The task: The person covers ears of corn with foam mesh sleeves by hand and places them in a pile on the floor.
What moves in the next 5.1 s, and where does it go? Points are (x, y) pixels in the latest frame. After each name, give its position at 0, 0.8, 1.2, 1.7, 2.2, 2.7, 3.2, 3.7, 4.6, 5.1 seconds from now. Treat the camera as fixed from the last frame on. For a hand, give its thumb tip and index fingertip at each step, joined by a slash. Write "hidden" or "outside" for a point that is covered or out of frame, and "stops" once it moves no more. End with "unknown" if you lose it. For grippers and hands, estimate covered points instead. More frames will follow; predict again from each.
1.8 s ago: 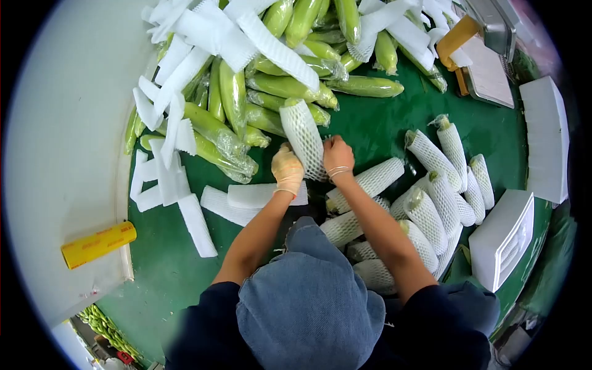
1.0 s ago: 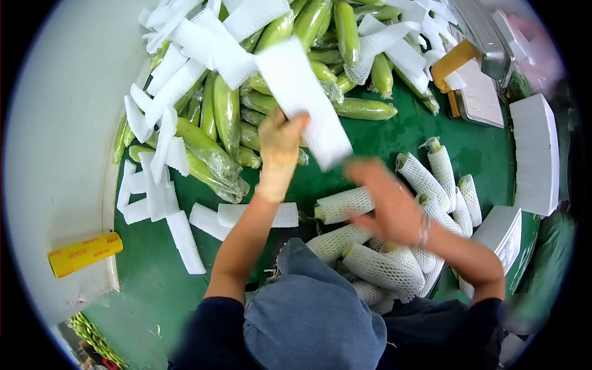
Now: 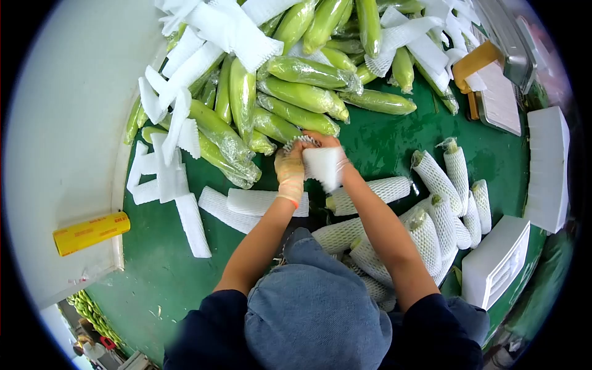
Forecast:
ear of corn: (276, 126) (311, 188) (342, 206) (459, 242) (459, 242) (459, 242) (459, 242) (459, 242) (459, 242) hidden
white foam mesh sleeve: (321, 165) (313, 185) (342, 208) (459, 242) (459, 242) (459, 242) (459, 242) (459, 242) (459, 242) hidden
ear of corn: (298, 114) (298, 114) (298, 114) (298, 114) (298, 114) (296, 119) (323, 174) (387, 240) (380, 287) (377, 281)
white foam mesh sleeve: (264, 203) (264, 203) (264, 203) (297, 197) (314, 193) (324, 150) (323, 175) (388, 238) (382, 286) (382, 279)
white foam mesh sleeve: hidden hidden hidden hidden hidden hidden (405, 35) (405, 35) (418, 49) (352, 160)
left hand: (296, 138)/(294, 142) (297, 148)/(299, 157) (330, 142)/(331, 149) (291, 197)/(289, 186) (316, 146)/(323, 139) (321, 148)/(319, 136) (310, 160)/(313, 161) (395, 252)/(398, 210) (394, 274)/(398, 265) (348, 123)/(356, 115)
right hand: (305, 145)/(307, 136) (316, 152)/(320, 159) (340, 169)/(345, 158) (398, 222)/(399, 197) (329, 148)/(332, 145) (329, 137)/(335, 141) (337, 153)/(340, 161) (420, 141)/(419, 131) (426, 63)/(455, 74) (365, 114)/(361, 116)

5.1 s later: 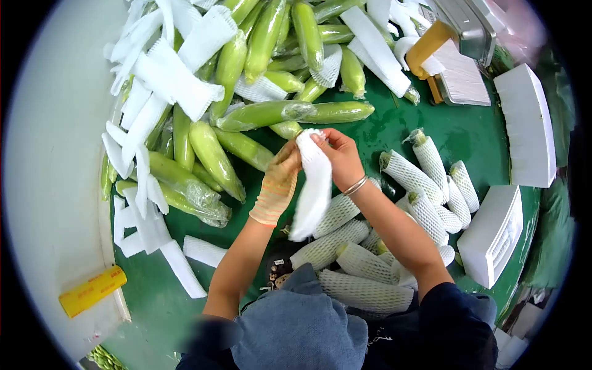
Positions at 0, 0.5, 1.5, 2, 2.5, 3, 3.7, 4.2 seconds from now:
ear of corn: (264, 115) (264, 115) (316, 195) (362, 228) (406, 235) (392, 242) stops
white foam mesh sleeve: (313, 183) (316, 106) (320, 195) (362, 233) (404, 241) (388, 254) stops
ear of corn: (337, 113) (337, 113) (337, 113) (337, 113) (337, 113) (337, 113) (353, 110) (322, 192)
white foam mesh sleeve: (370, 39) (370, 39) (370, 39) (370, 39) (363, 25) (314, 149) (324, 116) (292, 203)
left hand: (299, 149)/(307, 137) (283, 118)/(291, 113) (304, 187)/(300, 179) (324, 176)/(322, 169) (400, 263)/(406, 229) (336, 130)/(339, 119) (329, 101)/(320, 98) (310, 184)/(323, 179)
right hand: (315, 135)/(312, 137) (299, 113)/(296, 101) (307, 157)/(307, 168) (336, 188)/(330, 183) (357, 23)/(373, 7) (337, 117)/(339, 108) (340, 119)/(332, 120) (338, 168)/(335, 176)

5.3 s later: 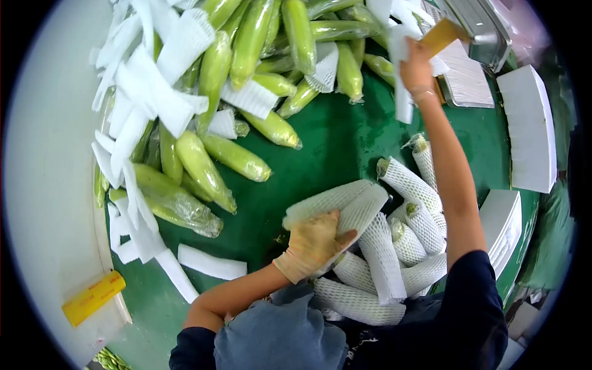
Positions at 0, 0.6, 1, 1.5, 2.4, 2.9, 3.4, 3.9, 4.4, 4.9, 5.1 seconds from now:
ear of corn: (350, 222) (336, 227) stops
white foam mesh sleeve: (350, 222) (335, 228) stops
ear of corn: (272, 127) (272, 127) (257, 123) (307, 179) (288, 238) (259, 240) (260, 237) stops
white foam mesh sleeve: (401, 74) (317, 137) (292, 167) (308, 179) (288, 241) (258, 240) (260, 237) stops
ear of corn: hidden hidden hidden hidden hidden hidden (283, 179) (303, 167) (317, 160) (301, 138) (319, 163)
white foam mesh sleeve: (250, 97) (250, 97) (250, 97) (250, 97) (233, 96) (279, 133) (296, 268) (324, 149) (345, 168) (292, 132) (313, 165)
left hand: (354, 237)/(336, 220) (263, 130)/(270, 126) (266, 135)/(279, 141) (276, 168)/(275, 166) (291, 263)/(277, 230) (263, 263)/(246, 228) (266, 230)/(263, 202) (314, 162)/(320, 156) (335, 167)/(347, 169) (285, 151)/(284, 137) (285, 148)/(278, 149)
right hand: (402, 61)/(407, 37) (287, 124)/(285, 124) (279, 137)/(297, 148) (296, 165)/(293, 158) (248, 97)/(254, 84) (326, 128)/(322, 121) (298, 209)/(305, 193) (346, 143)/(338, 147) (348, 174)/(351, 175) (312, 118)/(310, 125) (307, 144)/(306, 153)

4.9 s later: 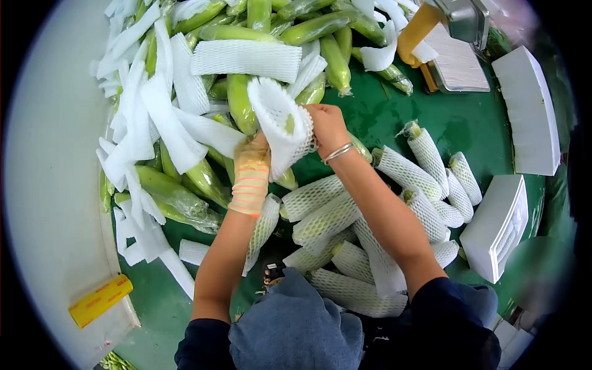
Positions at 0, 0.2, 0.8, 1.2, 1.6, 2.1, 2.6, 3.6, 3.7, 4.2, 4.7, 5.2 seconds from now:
ear of corn: (289, 129) (311, 155) (413, 245) (367, 211) stops
white foam mesh sleeve: (281, 125) (307, 157) (413, 240) (369, 209) stops
ear of corn: (341, 130) (341, 130) (341, 130) (341, 130) (341, 130) (341, 130) (356, 120) (417, 172) (421, 179) (408, 183) stops
white foam mesh sleeve: (308, 74) (308, 74) (315, 80) (348, 133) (366, 157) (394, 153) (379, 150) (422, 182) (423, 186) (409, 186) stops
ear of corn: (303, 112) (303, 112) (303, 112) (303, 112) (303, 112) (303, 112) (303, 112) (303, 112) (303, 112) (303, 112) (308, 105) (318, 138)
white foam mesh sleeve: (380, 54) (380, 54) (380, 54) (380, 54) (380, 54) (380, 54) (380, 54) (380, 54) (377, 55) (334, 140) (277, 139) (304, 156)
left hand: (275, 144)/(274, 132) (277, 142)/(271, 144) (305, 107)/(289, 91) (323, 148)/(317, 135) (341, 119)/(343, 123) (366, 129)/(356, 123) (356, 137)/(358, 136) (414, 150)/(396, 117) (416, 167)/(410, 141) (313, 111)/(319, 107) (291, 131)/(290, 126) (327, 147)/(326, 128)
right hand: (298, 109)/(297, 117) (299, 138)/(300, 147) (411, 193)/(410, 179) (365, 121)/(377, 75) (342, 132)/(342, 128) (362, 140)/(364, 129) (361, 137)/(364, 140) (404, 143)/(395, 131) (393, 73)/(381, 56) (346, 93)/(346, 90) (303, 120)/(297, 126) (334, 102)/(332, 115)

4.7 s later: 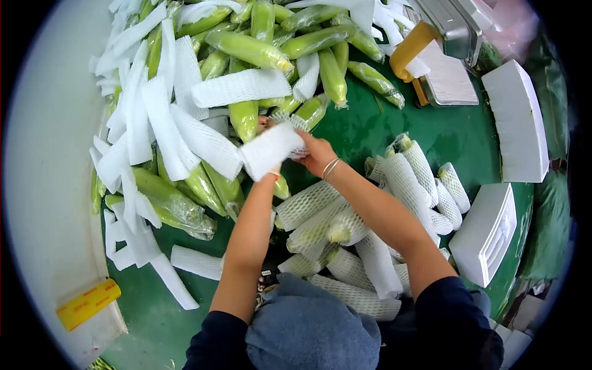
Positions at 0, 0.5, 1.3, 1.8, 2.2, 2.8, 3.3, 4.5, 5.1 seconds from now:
ear of corn: (305, 116) (319, 148) (342, 135) (331, 120) stops
white foam mesh sleeve: (273, 148) (303, 164) (342, 135) (332, 122) stops
ear of corn: (333, 77) (333, 77) (333, 77) (333, 77) (330, 58) (339, 90) (352, 133) (366, 164) (356, 172)
white foam mesh sleeve: (306, 77) (306, 77) (304, 79) (355, 155) (351, 105) (330, 65) (338, 180) (368, 163) (355, 172)
white foam mesh sleeve: (416, 67) (416, 67) (416, 67) (416, 67) (416, 67) (416, 67) (416, 67) (416, 67) (416, 90)
left hand: (288, 140)/(287, 135) (327, 156)/(325, 138) (351, 138)/(314, 115) (320, 112)/(321, 100) (341, 75)/(340, 71) (325, 59)/(320, 60) (350, 120)/(362, 118) (372, 183)/(356, 148) (390, 88)/(393, 85)
right hand: (300, 130)/(294, 135) (334, 113)/(331, 125) (305, 79)/(296, 76) (358, 99)/(354, 90) (343, 80)/(339, 73) (360, 55)/(355, 62) (365, 112)/(374, 119) (416, 58)/(431, 72) (430, 87)/(421, 84)

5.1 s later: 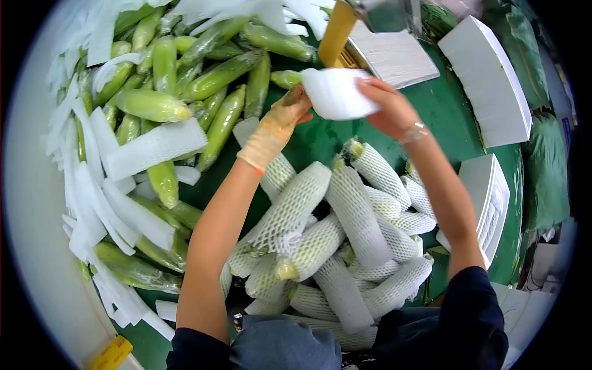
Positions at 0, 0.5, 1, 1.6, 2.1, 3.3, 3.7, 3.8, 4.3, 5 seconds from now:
ear of corn: (289, 80) (289, 80) (313, 96) (297, 124) (314, 101) (341, 206) stops
white foam mesh sleeve: (339, 93) (348, 92) (309, 114) (295, 115) (327, 120) (342, 209) stops
ear of corn: hidden hidden hidden hidden hidden (177, 217) (176, 227) (192, 259) (232, 239) (305, 335)
white foam mesh sleeve: (155, 148) (155, 148) (155, 148) (155, 148) (155, 148) (203, 237) (195, 292) (180, 318) (213, 256) outside
left hand: (307, 101)/(314, 92) (325, 87)/(330, 82) (333, 121)/(330, 108) (273, 126)/(270, 118) (319, 145)/(315, 147) (188, 237)/(193, 226) (200, 245)/(203, 243) (192, 258)/(205, 255) (208, 239)/(217, 242) (161, 269)/(158, 265)
right hand: (362, 82)/(350, 80) (329, 83)/(329, 78) (328, 103)/(340, 109) (301, 114)/(303, 123) (356, 111)/(334, 122) (206, 203)/(207, 213) (198, 245)/(220, 229) (186, 260)/(210, 247) (218, 229)/(232, 224) (129, 219)/(124, 181)

